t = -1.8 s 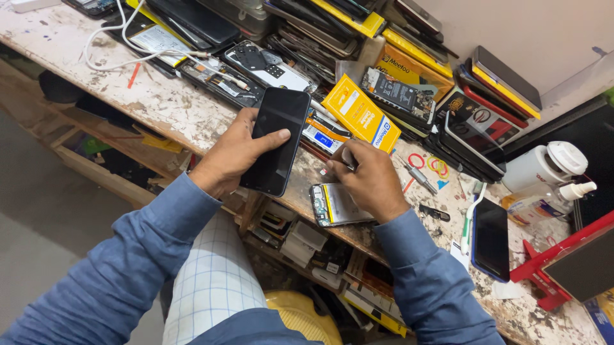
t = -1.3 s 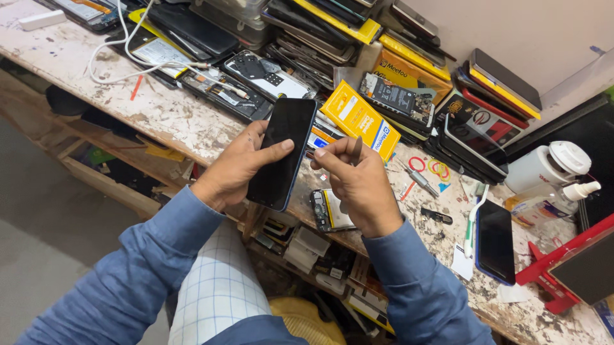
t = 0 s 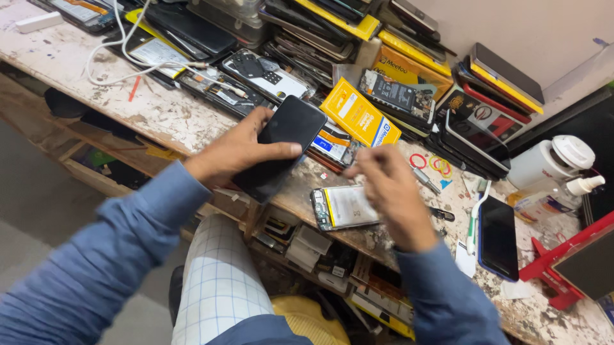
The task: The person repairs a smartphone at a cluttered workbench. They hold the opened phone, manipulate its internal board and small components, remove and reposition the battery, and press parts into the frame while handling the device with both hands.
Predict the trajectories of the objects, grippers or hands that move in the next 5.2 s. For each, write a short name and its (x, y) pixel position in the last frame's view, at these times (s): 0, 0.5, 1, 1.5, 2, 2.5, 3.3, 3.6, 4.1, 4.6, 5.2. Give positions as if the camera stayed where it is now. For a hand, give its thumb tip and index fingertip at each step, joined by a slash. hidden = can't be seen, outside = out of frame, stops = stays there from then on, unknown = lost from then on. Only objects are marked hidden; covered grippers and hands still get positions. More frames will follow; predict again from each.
dark blue smartphone with black screen: (279, 148) (245, 162) (250, 159) (253, 161) (261, 161) stops
opened phone with exposed battery and board: (355, 205) (355, 205) (355, 205) (355, 205) (355, 205) (355, 205) (355, 205) (355, 205) (363, 209) (366, 206) (366, 279)
small red and white SIM card: (323, 175) (323, 175) (323, 175) (323, 175) hidden hidden (375, 293) (390, 293) (390, 295) (411, 286) hidden
left hand: (295, 152)/(285, 122) (253, 194)/(281, 131) (247, 189)/(285, 140) (248, 189)/(279, 142) (324, 183)/(324, 180) (348, 184)/(346, 176) (376, 292)/(364, 274) (369, 217)/(368, 209) (359, 224)/(355, 197) (372, 220)/(373, 186) (381, 296)/(375, 258)
right hand: (365, 157)/(363, 161) (490, 242)/(488, 229) (482, 239)/(482, 225) (425, 256)/(427, 247) (428, 257)/(435, 254) (430, 256)/(436, 253) (381, 302)/(380, 290) (395, 301)/(396, 292) (401, 304)/(403, 298) (419, 290)/(418, 284) (421, 269)/(422, 257)

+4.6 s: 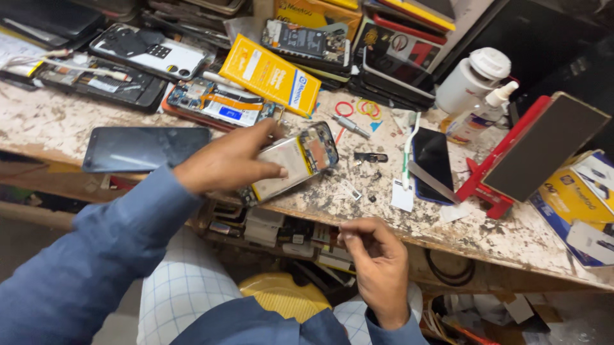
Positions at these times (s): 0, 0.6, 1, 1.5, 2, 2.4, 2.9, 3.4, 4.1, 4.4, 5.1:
opened phone with exposed battery and board: (290, 163) (297, 233) (277, 262) (267, 276) (264, 277) (260, 277) stops
left hand: (285, 175)/(283, 139) (296, 248)/(289, 212) (284, 227)/(278, 207) (273, 239)/(272, 227) (276, 243)/(268, 232) (276, 244)/(264, 235) (273, 244)/(262, 238) (269, 244)/(263, 237) (271, 245)/(263, 238) (269, 246)/(260, 241) (272, 245)/(258, 241)
right hand: (346, 232)/(344, 226) (340, 212)/(342, 198) (309, 239)/(310, 226) (295, 243)/(297, 237) (293, 245)/(300, 242) (285, 246)/(292, 243) (291, 249)/(301, 238) (295, 245)/(300, 235) (294, 249)/(297, 240) (289, 252)/(293, 242) (288, 251)/(293, 241)

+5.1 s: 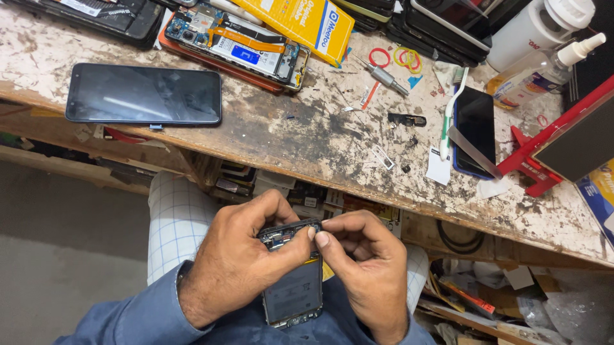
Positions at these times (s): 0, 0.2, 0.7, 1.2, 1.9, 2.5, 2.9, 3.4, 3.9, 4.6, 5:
left hand: (308, 236)/(290, 229) (309, 237)/(292, 230) (306, 241)/(289, 230) (306, 243)/(290, 232) (310, 245)/(292, 232) (311, 246)/(292, 233) (310, 249)/(291, 236) (307, 246)/(291, 233) (312, 249)/(296, 234) (314, 242)/(301, 231) (311, 244)/(298, 229)

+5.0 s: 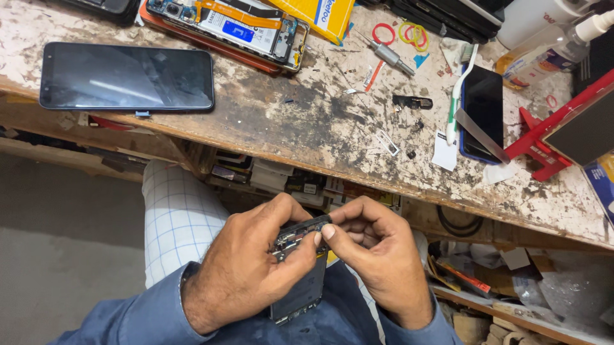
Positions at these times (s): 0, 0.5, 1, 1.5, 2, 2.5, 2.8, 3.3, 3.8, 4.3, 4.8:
opened phone with exposed battery and board: (298, 270) (303, 256) (310, 216) (310, 221) (310, 220) (299, 214) (296, 210) (305, 217) (303, 213) (305, 210) (303, 207)
small red and white SIM card: hidden hidden (406, 189) (345, 203) (342, 212) (330, 198) (328, 190) (340, 199) (336, 194) (339, 189) (339, 187)
white SIM tray: (389, 144) (389, 144) (389, 144) (389, 144) (389, 144) (386, 142) (402, 148) (367, 186) (369, 185) (351, 187) (343, 188)
left hand: (316, 240)/(302, 223) (310, 249)/(309, 211) (331, 197)/(338, 186) (335, 209)/(339, 204) (332, 218)/(331, 207) (318, 203)/(319, 197) (315, 195)/(317, 188) (328, 205)/(330, 204) (325, 197)/(327, 196) (325, 194)/(328, 191) (325, 194)/(325, 190)
right hand: (330, 230)/(331, 221) (348, 219)/(346, 210) (408, 196)/(414, 178) (351, 211)/(356, 203) (346, 218)/(351, 211) (390, 152)/(401, 148) (395, 154)/(402, 144) (373, 195)/(378, 186) (371, 197)/(391, 164) (354, 200)/(371, 197) (342, 201)/(350, 189)

